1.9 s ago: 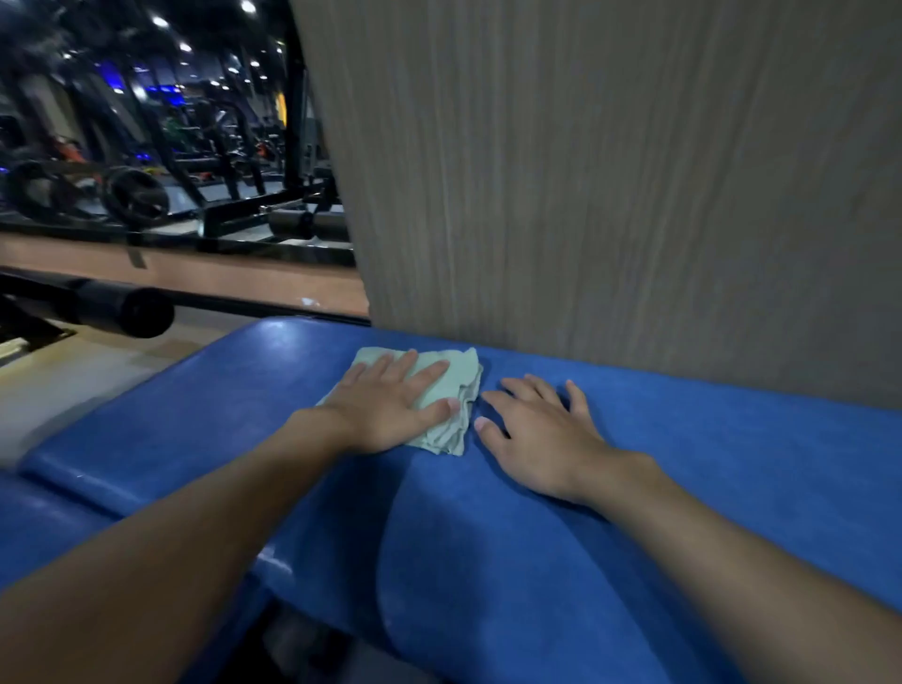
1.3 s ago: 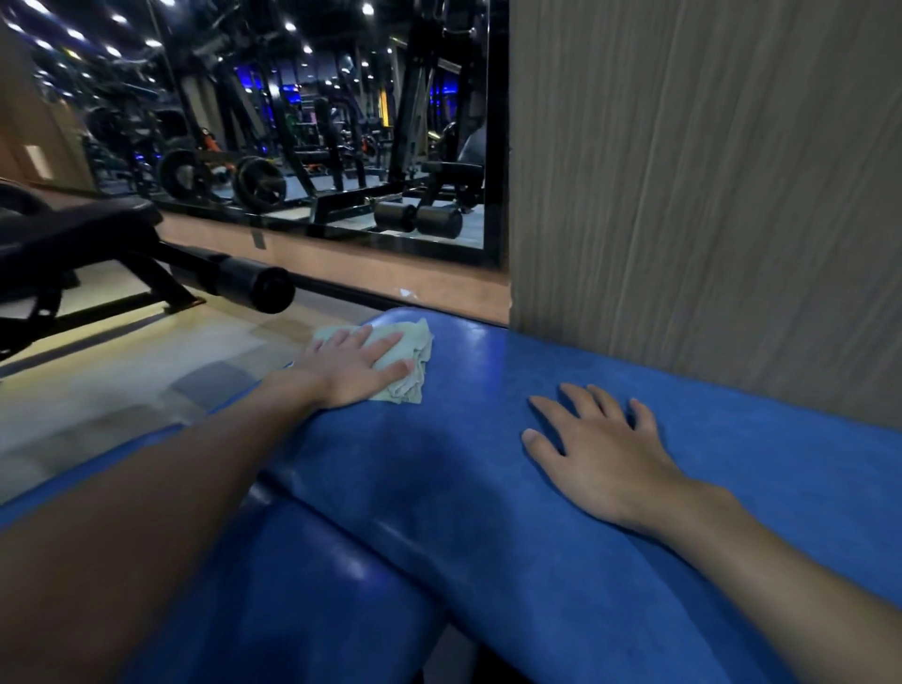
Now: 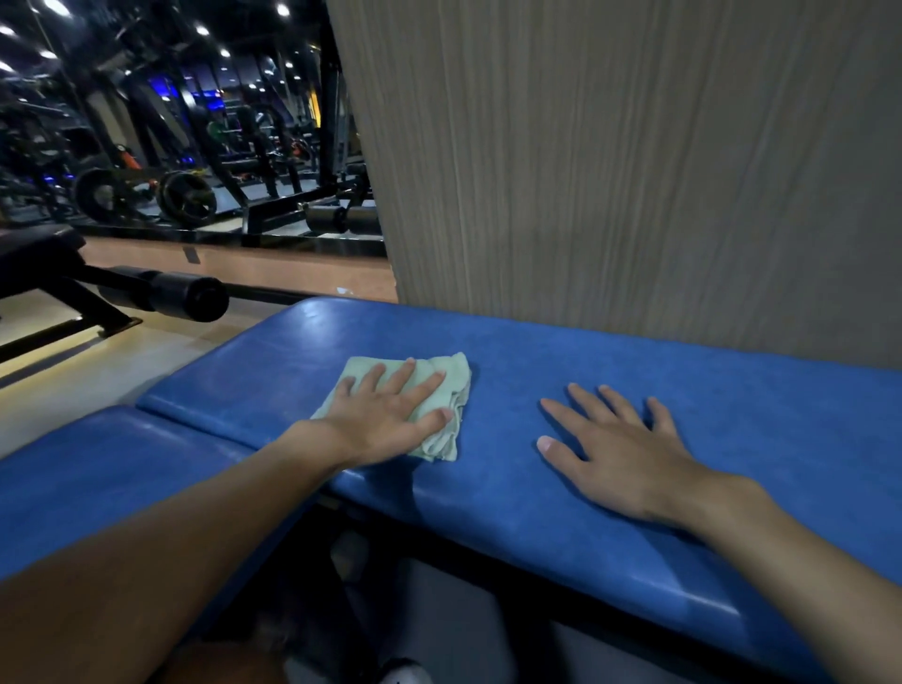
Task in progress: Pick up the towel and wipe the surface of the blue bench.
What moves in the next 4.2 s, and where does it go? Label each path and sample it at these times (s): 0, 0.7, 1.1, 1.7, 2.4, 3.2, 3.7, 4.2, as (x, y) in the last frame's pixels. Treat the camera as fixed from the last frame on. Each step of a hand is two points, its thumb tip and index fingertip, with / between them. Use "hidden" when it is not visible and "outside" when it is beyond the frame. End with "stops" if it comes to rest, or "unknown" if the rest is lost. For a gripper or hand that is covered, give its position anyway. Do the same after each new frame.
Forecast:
light green towel: (400, 403) (599, 448) (598, 436) outside outside outside (792, 552) (464, 446)
left hand: (444, 411)/(440, 367) (611, 427)/(608, 383) (513, 417)/(520, 385) (747, 476)/(746, 429) outside outside (573, 474)/(579, 425) (340, 429)/(365, 391)
right hand: (540, 435)/(543, 394) (718, 429)/(705, 412) (535, 441)/(535, 398) (871, 519)/(840, 455) outside outside (696, 538)/(681, 468) (400, 460)/(406, 411)

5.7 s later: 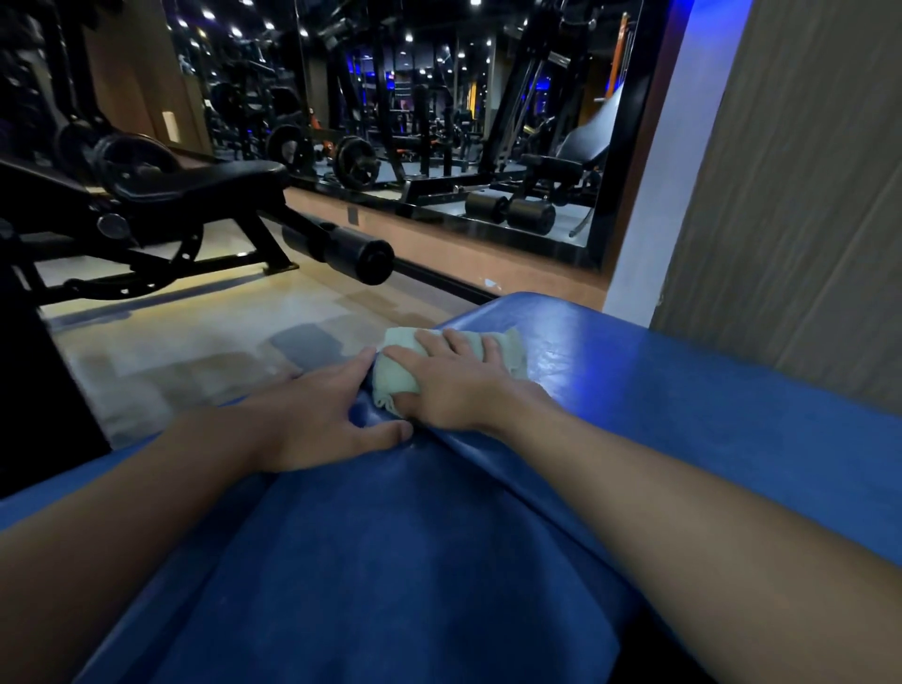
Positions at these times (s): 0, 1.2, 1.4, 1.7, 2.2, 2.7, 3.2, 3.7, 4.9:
light green towel: (451, 367) (842, 648) outside outside outside outside hidden hidden hidden
left hand: (413, 424)/(395, 341) (681, 622)/(627, 460) (717, 657)/(679, 481) outside/(765, 529) outside/(867, 596) outside outside outside unknown
right hand: (387, 397)/(381, 345) (704, 678)/(705, 529) outside/(796, 609) outside/(881, 661) outside outside outside outside unknown

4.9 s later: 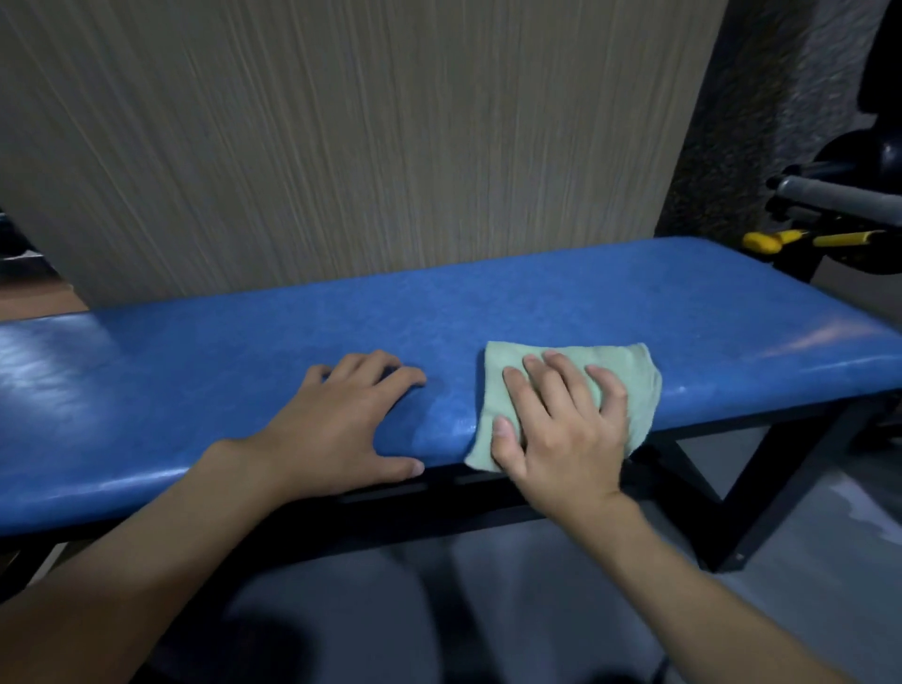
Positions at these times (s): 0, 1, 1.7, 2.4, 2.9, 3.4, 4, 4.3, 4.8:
light green towel: (567, 402) (751, 375) (846, 357) (812, 314) (760, 279) (707, 254) (694, 252) (656, 254) (648, 252)
left hand: (428, 466)/(427, 375) (636, 429)/(616, 335) (719, 379)/(686, 331) (730, 298)/(707, 278) (687, 280)/(673, 260) (654, 255)/(640, 250) (610, 246)/(593, 242) (585, 249)/(567, 246) (561, 257)/(545, 254)
right hand: (505, 403)/(518, 371) (700, 364)/(701, 347) (804, 339)/(797, 327) (794, 285)/(811, 284) (742, 263)/(756, 266) (697, 239)/(706, 242) (659, 247)/(650, 237) (622, 252)/(607, 237) (617, 249)/(605, 238)

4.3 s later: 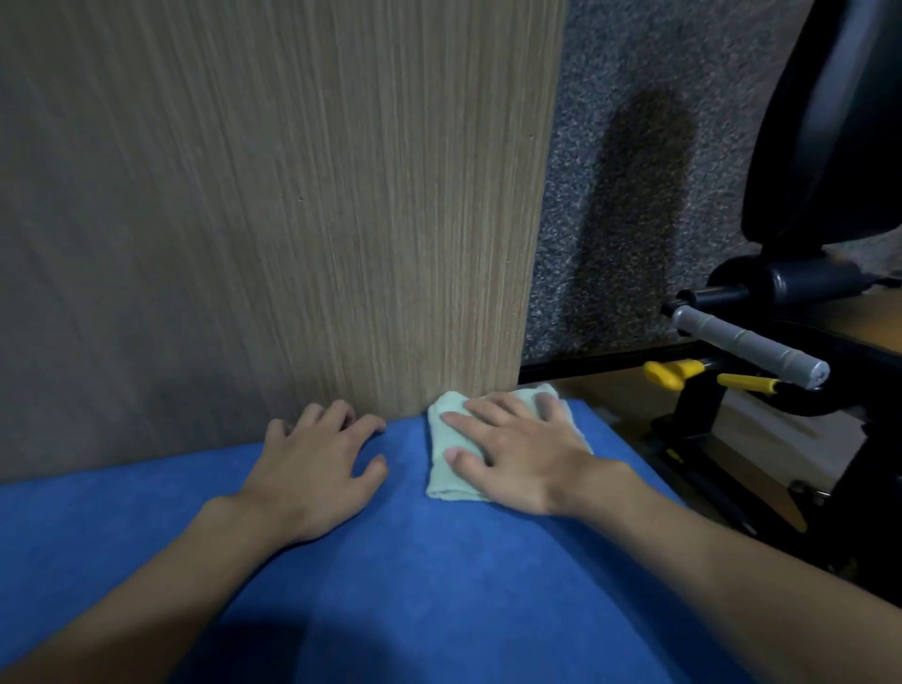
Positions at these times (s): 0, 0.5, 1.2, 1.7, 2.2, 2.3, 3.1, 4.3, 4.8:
light green towel: (505, 443) (495, 437) (437, 450) (421, 451) (398, 455) (394, 454) (307, 467) (197, 487) (111, 501)
left hand: (384, 453)/(388, 421) (343, 468)/(351, 436) (492, 446)/(476, 405) (478, 446)/(452, 403) (469, 451)/(436, 410) (457, 450)/(429, 407) (368, 458)/(348, 421) (251, 469)/(260, 428) (167, 482)/(191, 436)
right hand: (451, 446)/(445, 408) (447, 438)/(446, 406) (506, 428)/(494, 403) (494, 440)/(484, 414) (490, 446)/(485, 421) (491, 448)/(485, 419) (463, 458)/(462, 426) (344, 482)/(347, 453) (283, 491)/(297, 464)

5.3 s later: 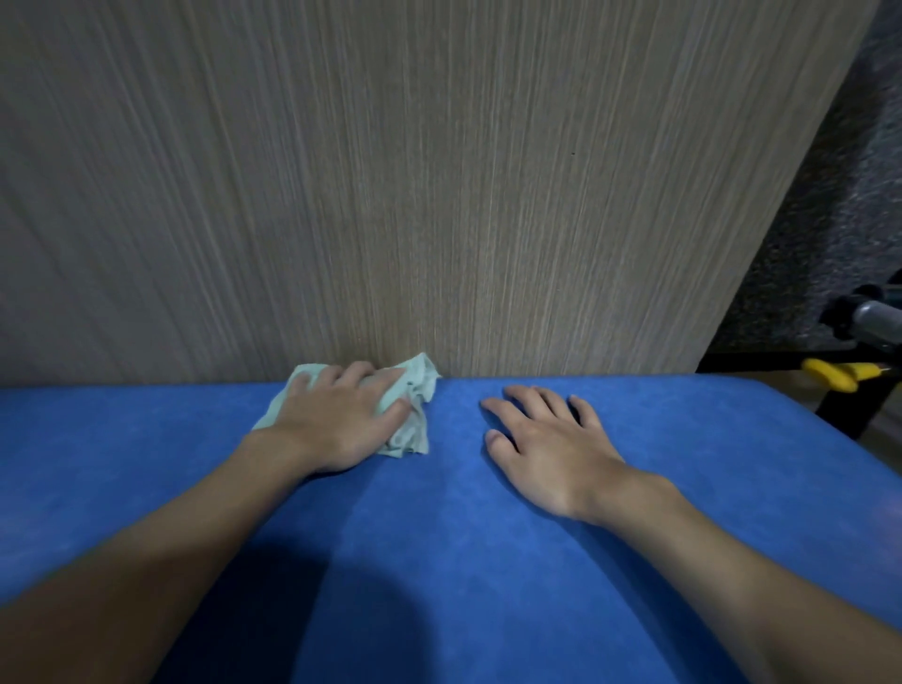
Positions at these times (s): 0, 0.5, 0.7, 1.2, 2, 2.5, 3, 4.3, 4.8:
light green towel: (355, 408) (332, 412) (265, 408) (240, 411) (129, 415) (36, 419) outside outside outside
left hand: (408, 397)/(404, 365) (380, 403)/(378, 369) (319, 398)/(315, 370) (281, 398)/(292, 366) (181, 394)/(199, 370) (93, 396)/(111, 371) outside/(14, 371) outside outside
right hand: (492, 424)/(483, 397) (489, 426)/(482, 397) (486, 424)/(480, 397) (343, 419)/(351, 388) (175, 430)/(214, 416) (126, 434)/(171, 413) (63, 435)/(86, 403) outside outside

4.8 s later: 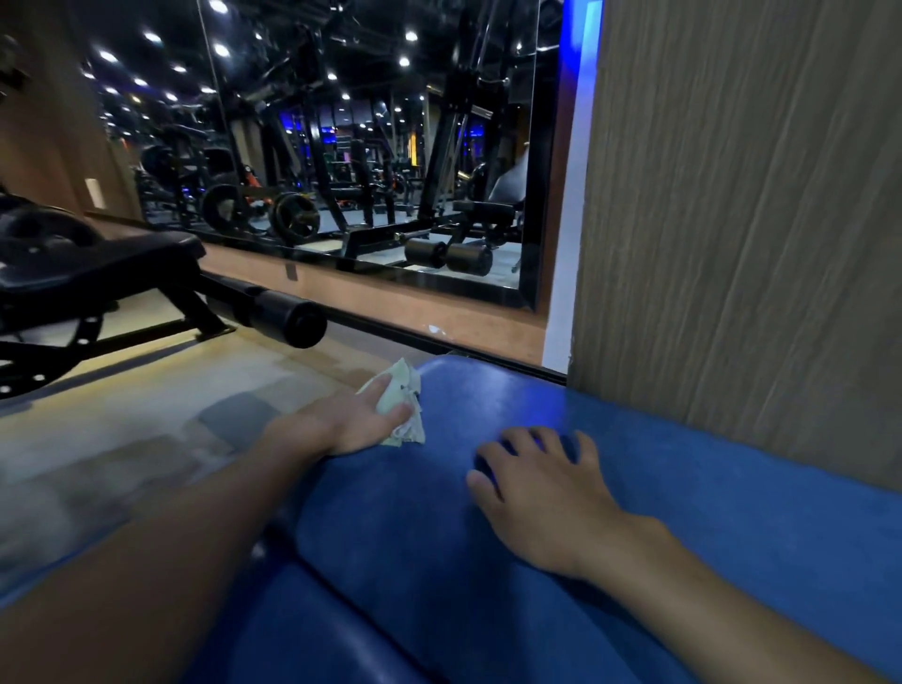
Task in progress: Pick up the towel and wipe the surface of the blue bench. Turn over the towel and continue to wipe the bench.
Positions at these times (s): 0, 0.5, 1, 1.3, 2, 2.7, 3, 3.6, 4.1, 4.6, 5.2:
light green towel: (383, 408) (303, 459) (463, 542) (568, 535) outside (271, 675) (168, 543) outside (184, 603) (190, 671) outside
left hand: (414, 401)/(391, 368) (340, 449)/(331, 416) (515, 556)/(483, 416) (501, 450)/(439, 368) outside outside outside outside outside outside outside
right hand: (470, 465)/(482, 467) (492, 564)/(501, 534) (476, 452)/(441, 479) (576, 464)/(554, 394) outside/(276, 625) outside/(137, 641) (86, 568)/(83, 520) outside (90, 643)/(79, 579) outside/(59, 649) outside

